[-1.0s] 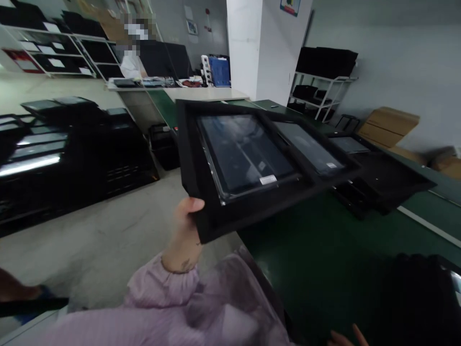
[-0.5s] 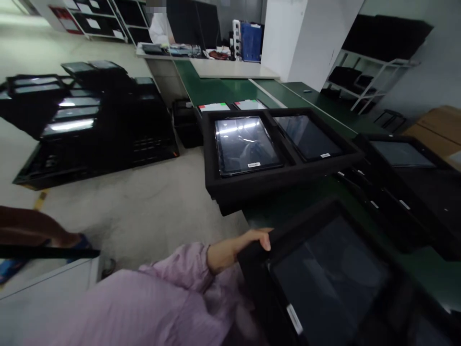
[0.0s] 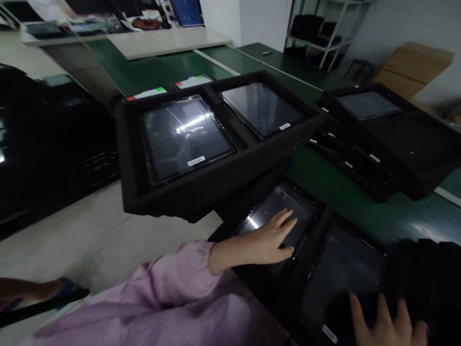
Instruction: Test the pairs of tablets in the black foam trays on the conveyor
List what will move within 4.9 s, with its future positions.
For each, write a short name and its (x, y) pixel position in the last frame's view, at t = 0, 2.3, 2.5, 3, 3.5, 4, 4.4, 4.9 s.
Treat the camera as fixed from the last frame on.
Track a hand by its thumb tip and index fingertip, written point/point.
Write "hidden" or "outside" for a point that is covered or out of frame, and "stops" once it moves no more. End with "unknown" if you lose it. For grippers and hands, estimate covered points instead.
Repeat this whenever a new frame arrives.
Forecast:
left hand: (289, 247)/(297, 217) (271, 217)/(267, 187) (276, 205)/(269, 177) (254, 207)/(256, 191) (262, 197)/(264, 183) (273, 234)/(267, 195) (272, 231)/(266, 191) (272, 209)/(264, 183)

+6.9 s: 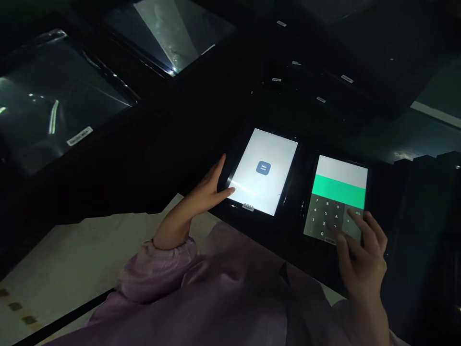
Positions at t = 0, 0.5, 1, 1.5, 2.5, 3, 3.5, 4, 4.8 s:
left hand: (234, 185)/(223, 154) (235, 151)/(232, 136) (234, 150)/(236, 141) (234, 152)/(237, 144) (232, 151)/(232, 141) (240, 158)/(237, 145) (240, 163)/(236, 148) (243, 169)/(237, 147) (240, 165)/(236, 147)
right hand: (339, 233)/(329, 225) (355, 201)/(346, 194) (364, 202)/(353, 196) (336, 208)/(323, 207) (364, 201)/(354, 196) (305, 185)/(295, 181) (285, 172)/(279, 172) (275, 175)/(268, 172) (280, 173)/(274, 167)

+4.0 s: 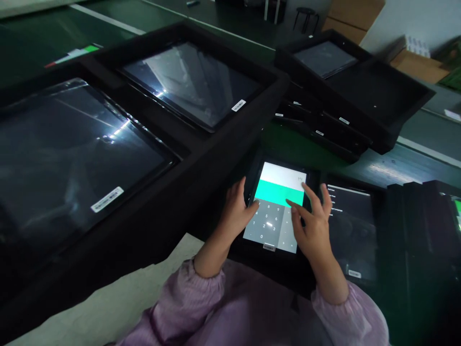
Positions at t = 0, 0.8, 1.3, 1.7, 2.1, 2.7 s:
left hand: (255, 200)/(247, 177) (253, 197)/(246, 177) (252, 196)/(245, 178) (251, 191)/(244, 176) (259, 174)/(252, 163) (255, 170)/(251, 160)
right hand: (292, 209)/(283, 204) (297, 205)/(288, 198) (314, 208)/(304, 201) (351, 219)/(344, 209) (375, 226)/(363, 212) (353, 231)/(338, 225)

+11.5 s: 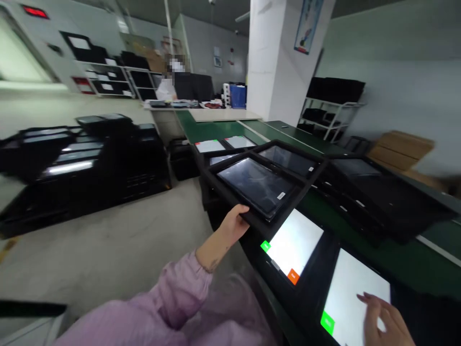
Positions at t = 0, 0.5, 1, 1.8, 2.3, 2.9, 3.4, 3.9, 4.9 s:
black foam tray with two tablets: (274, 175) (295, 218) (323, 276) (314, 277) (314, 277) (314, 277) (313, 272) (320, 263) (320, 263)

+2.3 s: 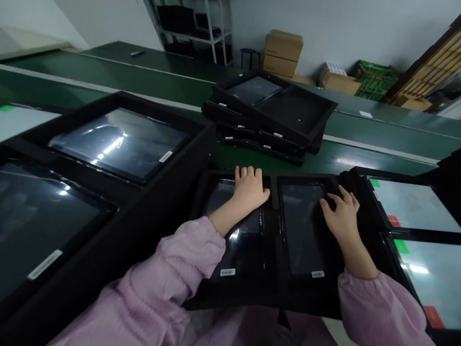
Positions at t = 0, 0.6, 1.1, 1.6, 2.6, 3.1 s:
left hand: (263, 189)/(258, 174) (237, 179)/(233, 163) (198, 238)/(196, 226) (213, 214)/(193, 195) (208, 241)/(184, 212) (222, 261)/(189, 212)
right hand: (320, 198)/(322, 194) (331, 205)/(341, 196) (341, 226)/(342, 217) (335, 241)/(325, 230) (333, 265)/(320, 258) (326, 259)/(314, 252)

